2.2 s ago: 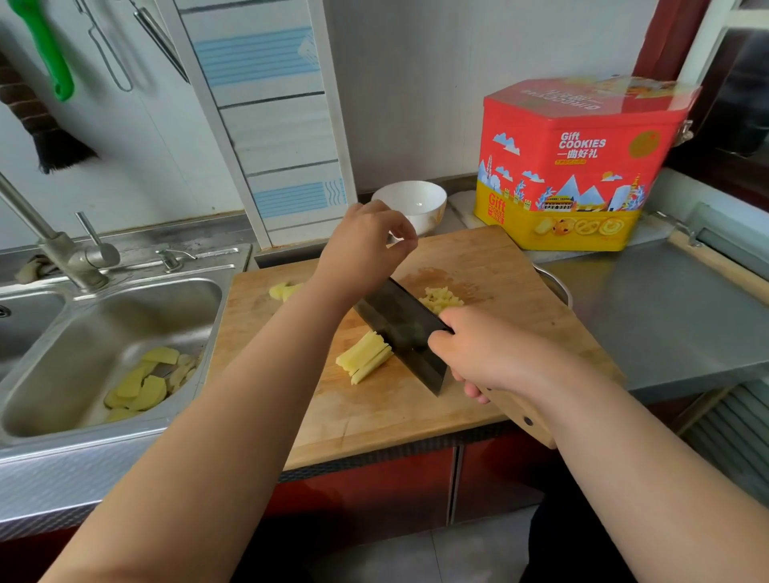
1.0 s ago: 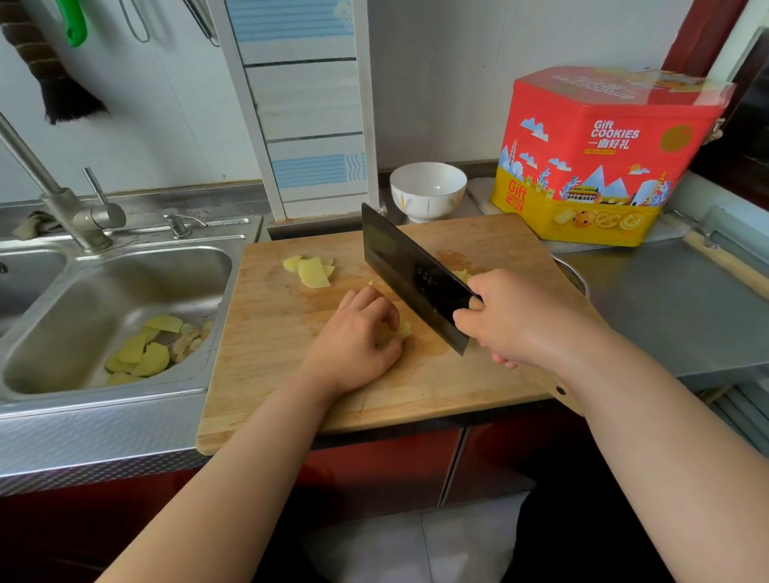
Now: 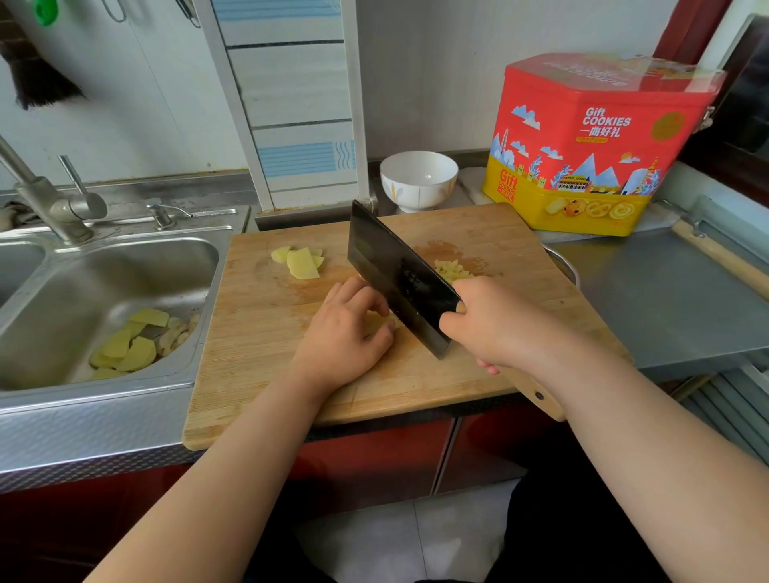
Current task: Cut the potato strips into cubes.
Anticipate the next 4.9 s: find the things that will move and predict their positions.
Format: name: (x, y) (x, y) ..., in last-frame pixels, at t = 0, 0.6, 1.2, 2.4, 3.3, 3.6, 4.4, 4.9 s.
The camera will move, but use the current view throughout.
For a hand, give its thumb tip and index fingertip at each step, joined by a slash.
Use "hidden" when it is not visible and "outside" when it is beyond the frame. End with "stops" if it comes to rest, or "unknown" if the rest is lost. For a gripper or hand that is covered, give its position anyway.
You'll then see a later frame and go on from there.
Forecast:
cleaver with wooden handle: (410, 282) (395, 291) (394, 284) (387, 298) (386, 297) (386, 299) (372, 304) (384, 295)
bundle of potato strips: (376, 321) (372, 328) (376, 328) (365, 332) (360, 337) (372, 339) (359, 342) (364, 339)
left hand: (391, 324)/(385, 315) (387, 327)/(383, 322) (382, 326)/(379, 323) (376, 325)/(374, 324) (373, 326)/(372, 327) (373, 327)/(370, 328) (367, 333)/(364, 332) (362, 330)/(360, 332)
right hand: (447, 312)/(443, 309) (431, 313)/(433, 312) (439, 308)/(447, 317) (423, 320)/(430, 329) (426, 318)/(433, 327) (422, 325)/(429, 332) (407, 327)/(419, 343) (418, 313)/(427, 312)

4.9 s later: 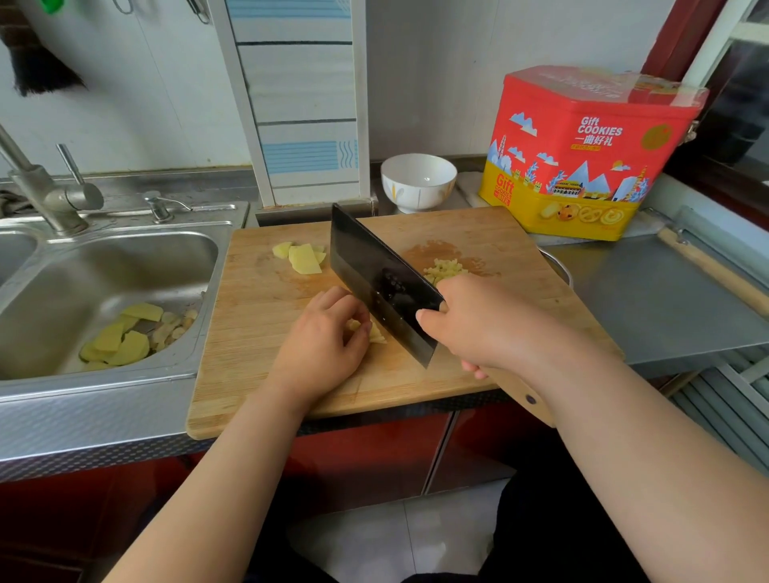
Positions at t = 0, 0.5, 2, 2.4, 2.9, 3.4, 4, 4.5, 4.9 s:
cleaver with wooden handle: (390, 287) (374, 299) (376, 299) (376, 299) (376, 300) (375, 300) (387, 297) (372, 303) (365, 302)
left hand: (366, 323)/(364, 324) (366, 328)/(366, 328) (379, 351)/(371, 335) (382, 362)/(387, 360) (373, 353)/(358, 334) (362, 341)/(356, 337) (362, 340)/(358, 336) (358, 336)/(353, 335) (355, 340)/(353, 335)
right hand: (424, 305)/(432, 305) (406, 324)/(416, 335) (414, 318)/(422, 334) (415, 316)/(421, 326) (414, 316)/(421, 325) (410, 323)/(418, 338) (422, 320)/(429, 298) (406, 324)/(412, 339) (401, 320)/(408, 333)

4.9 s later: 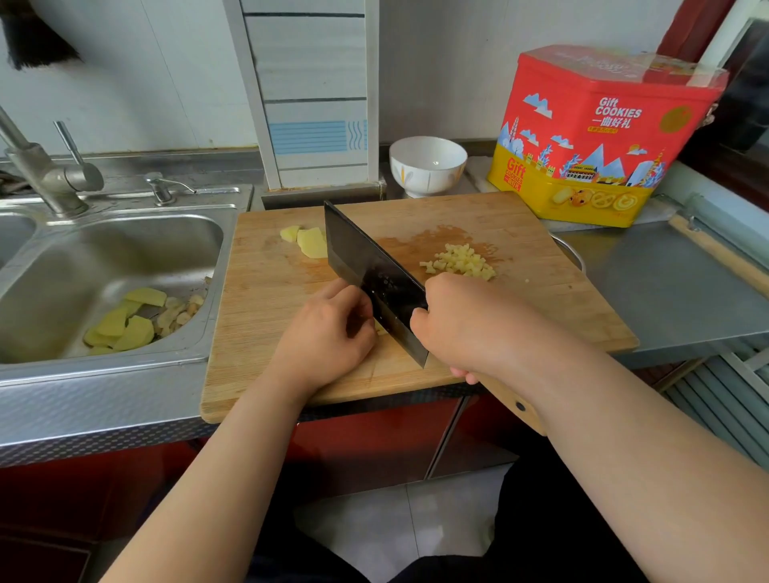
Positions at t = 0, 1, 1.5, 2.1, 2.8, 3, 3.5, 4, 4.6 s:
cleaver with wooden handle: (382, 285) (420, 263) (446, 250) (395, 285) (365, 295) (372, 304) (458, 268) (485, 243) (462, 251)
bundle of potato strips: (375, 327) (406, 323) (410, 314) hidden hidden hidden hidden hidden hidden
left hand: (369, 324)/(367, 320) (390, 328)/(394, 293) (401, 321)/(394, 299) (351, 315)/(357, 311) (325, 349)/(325, 344) (324, 341)/(325, 338) (352, 308)/(353, 303) (363, 294)/(362, 288) (358, 294)/(357, 289)
right hand: (420, 304)/(426, 317) (453, 293)/(452, 281) (477, 283)/(480, 292) (428, 308)/(429, 318) (401, 314)/(403, 312) (413, 321)/(413, 321) (497, 283)/(500, 291) (519, 263)/(513, 270) (495, 268)/(492, 276)

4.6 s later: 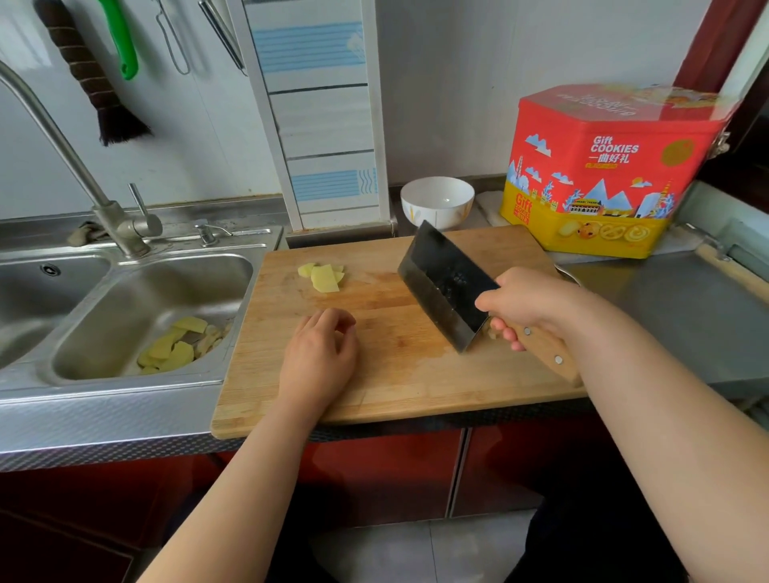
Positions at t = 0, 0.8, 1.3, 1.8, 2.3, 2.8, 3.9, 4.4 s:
cleaver with wooden handle: (449, 286) (477, 313) (497, 314) (529, 319) (536, 320) (538, 315) (470, 253) (414, 283)
pile of potato cubes: hidden (476, 287) (504, 280) hidden hidden hidden (455, 271) (455, 271)
left hand: (352, 326)/(353, 321) (455, 291)/(464, 257) (493, 302)/(517, 283) (477, 270)/(485, 258) (544, 314)/(562, 296) (456, 264)/(457, 254) (341, 260)/(329, 236) (336, 274)/(308, 256)
right hand: (480, 303)/(480, 310) (493, 332)/(525, 316) (508, 344)/(540, 329) (546, 362)/(584, 342) (543, 352)/(574, 325) (564, 352)/(606, 330) (504, 270)/(495, 262) (430, 287)/(433, 275)

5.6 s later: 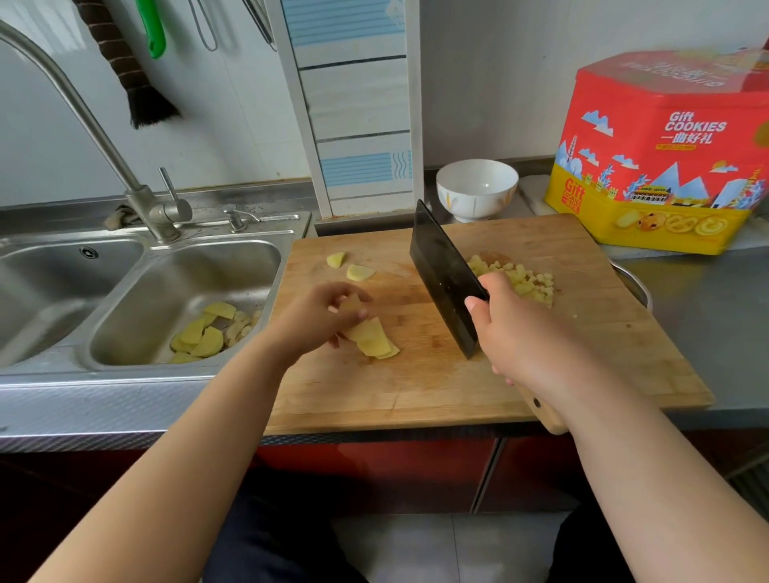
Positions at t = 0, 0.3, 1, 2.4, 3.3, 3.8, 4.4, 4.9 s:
cleaver with wooden handle: (451, 281) (444, 280) (426, 276) (437, 283) (433, 279) (427, 280) (422, 302) (427, 309)
stack of potato slices: (370, 337) (376, 338) (375, 338) (375, 338) (375, 338) (375, 338) (377, 337) (401, 333)
half-round potato slice: (359, 273) (359, 273) (364, 273) (371, 333) (368, 332) (368, 332) hidden hidden
small potato slice: (336, 258) (336, 258) (336, 258) (336, 258) (340, 280) (357, 299) (371, 324) hidden
left hand: (367, 310)/(372, 299) (386, 314)/(367, 291) (373, 280)/(360, 261) (372, 326)/(380, 317) (351, 293)/(343, 274) (360, 292)/(361, 288) (368, 355)/(363, 298) (410, 352)/(388, 309)
right hand: (470, 295)/(477, 284) (463, 298)/(469, 283) (442, 309)/(448, 286) (454, 300)/(458, 283) (449, 306)/(453, 289) (445, 308)/(449, 286) (445, 306)/(442, 312) (456, 314)/(461, 330)

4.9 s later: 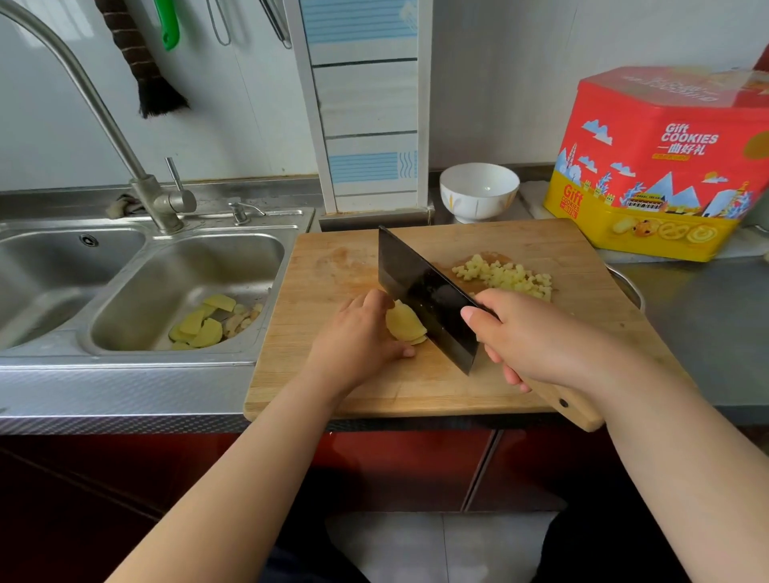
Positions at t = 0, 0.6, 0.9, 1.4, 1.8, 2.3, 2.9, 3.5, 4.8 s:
cleaver with wooden handle: (433, 301) (437, 299) (439, 299) (433, 284) (425, 289) (429, 292) (421, 289) (429, 286) (414, 282)
left hand: (413, 344)/(392, 302) (422, 340)/(403, 304) (414, 329)/(409, 317) (410, 324)/(412, 323) (409, 324)/(411, 323) (408, 324)/(409, 323) (404, 324)/(408, 323) (402, 325)/(403, 324) (395, 326)/(396, 328)
right hand: (461, 306)/(464, 322) (461, 326)/(480, 334) (474, 325)/(471, 317) (473, 313)/(476, 320) (461, 305)/(457, 303) (471, 320)/(467, 311) (461, 312)/(462, 313) (466, 318)/(461, 312) (451, 307)/(457, 312)

